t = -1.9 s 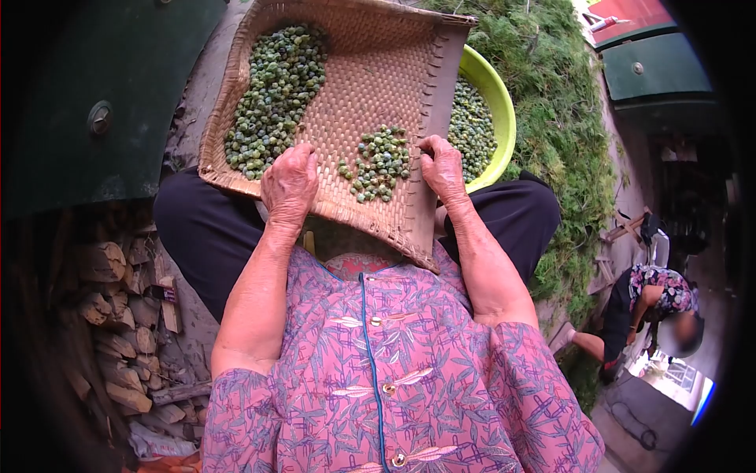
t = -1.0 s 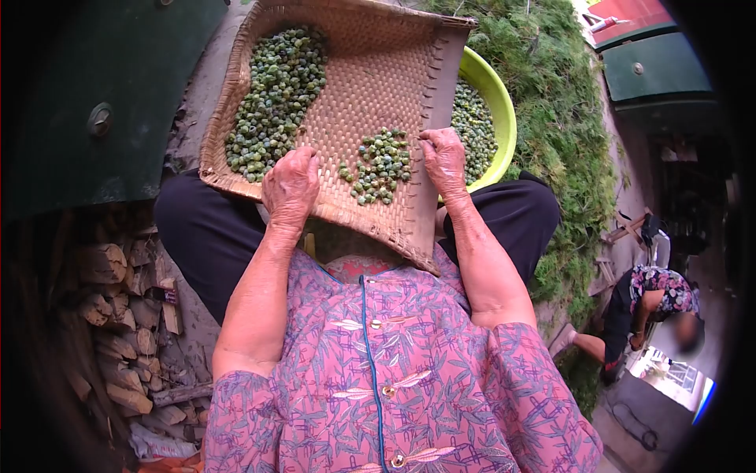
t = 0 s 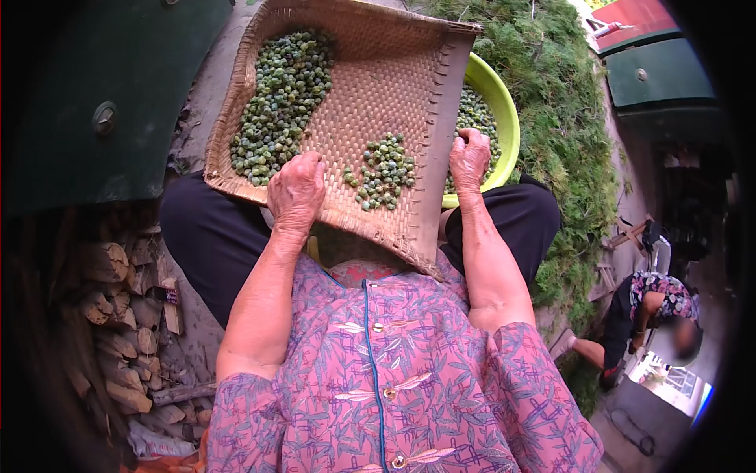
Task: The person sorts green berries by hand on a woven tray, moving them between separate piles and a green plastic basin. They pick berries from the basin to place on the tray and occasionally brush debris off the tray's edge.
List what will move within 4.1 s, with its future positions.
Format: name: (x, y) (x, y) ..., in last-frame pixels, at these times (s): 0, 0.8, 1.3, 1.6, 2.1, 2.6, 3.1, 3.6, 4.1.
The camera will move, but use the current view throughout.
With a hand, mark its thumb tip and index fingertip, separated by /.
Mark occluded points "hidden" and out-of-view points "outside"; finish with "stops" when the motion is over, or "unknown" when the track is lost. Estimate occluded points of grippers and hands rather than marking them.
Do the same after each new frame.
green berry: hidden hidden hidden hidden hidden hidden hidden (406, 146) (361, 175)
left hand: (320, 164)/(316, 160) (321, 166)/(315, 162) (322, 165)/(316, 162) (321, 165)/(316, 163) (322, 165)/(317, 162) (322, 165)/(316, 164) (322, 165)/(316, 164) (321, 165)/(316, 164) (359, 182)/(354, 176)
right hand: (460, 140)/(460, 134) (403, 136)/(403, 129) (456, 126)/(459, 121) (386, 133)/(390, 127) (478, 138)/(477, 130) (399, 140)/(397, 135) (424, 136)/(425, 132) (398, 144)/(399, 142) (364, 180)/(363, 178)

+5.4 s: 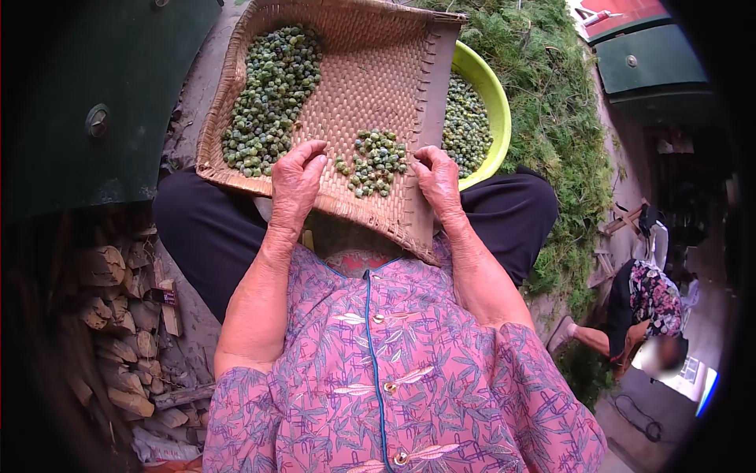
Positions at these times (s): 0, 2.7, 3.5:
right hand: (414, 164)/(418, 157) (388, 192)/(390, 173) (448, 158)/(445, 145)

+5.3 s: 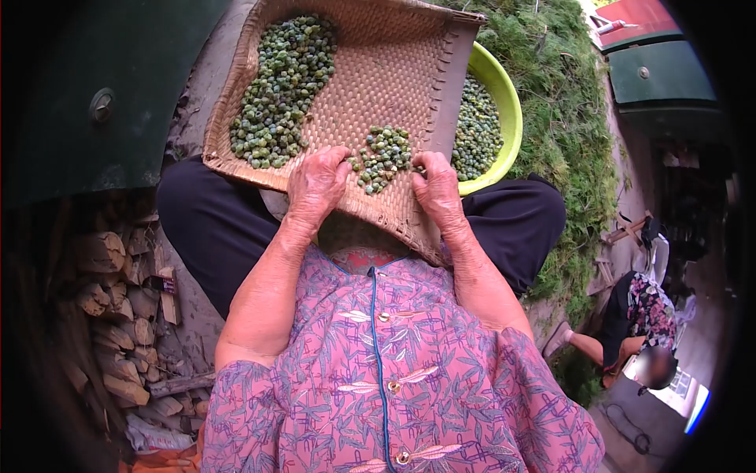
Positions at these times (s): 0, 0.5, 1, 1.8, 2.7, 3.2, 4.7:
small handful of green berries: (419, 169) (408, 161) (413, 161) (470, 145) hidden hidden hidden
right hand: (418, 176)/(419, 165) (408, 168)/(407, 150) (410, 167)/(413, 154) (471, 151)/(469, 138) (404, 171)/(402, 164) (388, 177)/(395, 167) (438, 155)/(439, 149)

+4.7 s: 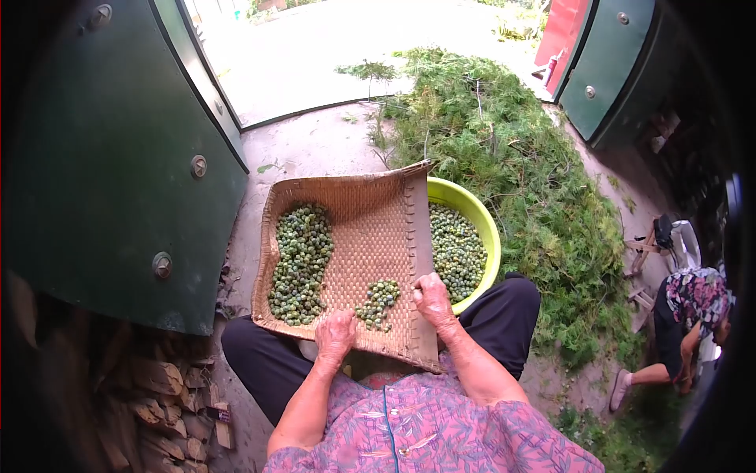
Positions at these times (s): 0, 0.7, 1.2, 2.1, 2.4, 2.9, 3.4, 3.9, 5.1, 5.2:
left hand: (354, 321)/(351, 317) (354, 321)/(351, 317) (365, 310)/(358, 299) (372, 302)/(367, 283) (386, 293)/(383, 274) (365, 283)/(360, 273) (371, 279)/(372, 270) (374, 274)/(371, 270) (389, 260)/(386, 253) (389, 258)/(385, 251)
right hand: (417, 291)/(418, 286) (472, 229)/(471, 227) (485, 208)/(481, 206) (454, 210)/(452, 204) stops

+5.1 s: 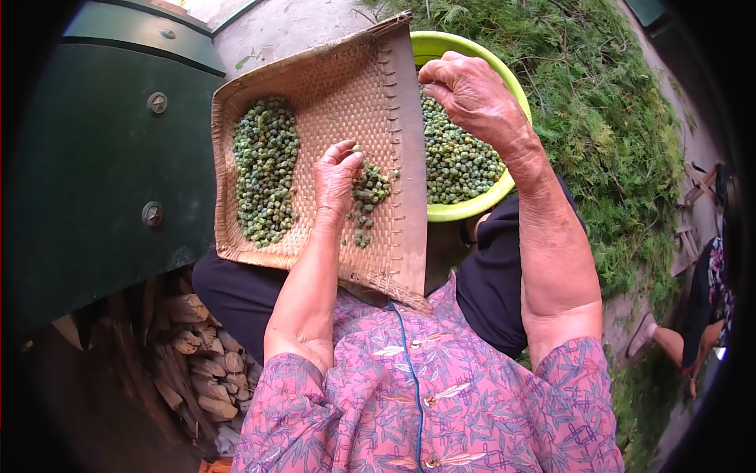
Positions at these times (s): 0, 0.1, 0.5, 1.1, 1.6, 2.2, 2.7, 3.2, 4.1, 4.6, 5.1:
small handful of green berries: (356, 149) (357, 153) (409, 159) hidden hidden hidden hidden hidden hidden hidden hidden
left hand: (358, 155)/(356, 145) (357, 153)/(354, 142) (406, 157)/(405, 143) (438, 176)/(437, 153) (350, 173)/(348, 162) (390, 152)/(387, 147) (335, 189)/(332, 183) (336, 207)/(333, 202) (371, 188)/(372, 179) (349, 243)/(342, 230) (346, 240)/(341, 219)

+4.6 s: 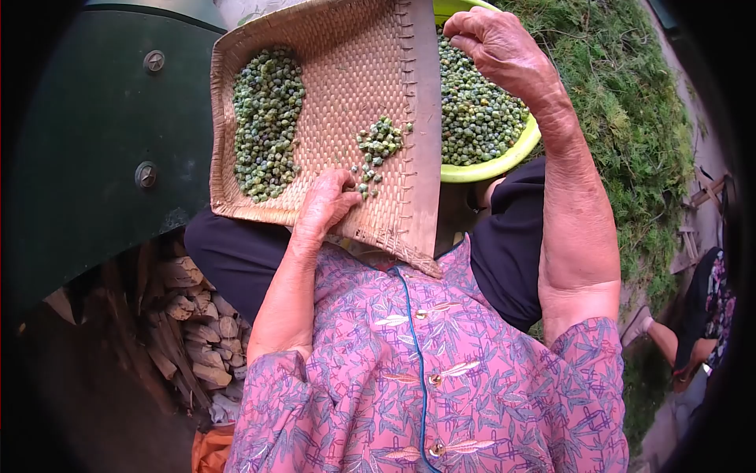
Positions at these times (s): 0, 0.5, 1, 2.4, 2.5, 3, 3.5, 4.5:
left hand: (355, 198)/(347, 185) (352, 196)/(347, 173) (362, 189)/(356, 162) (405, 151)/(411, 136) (371, 164)/(374, 150) (373, 186)/(370, 163) (380, 194)/(377, 180) (372, 174)/(364, 167)

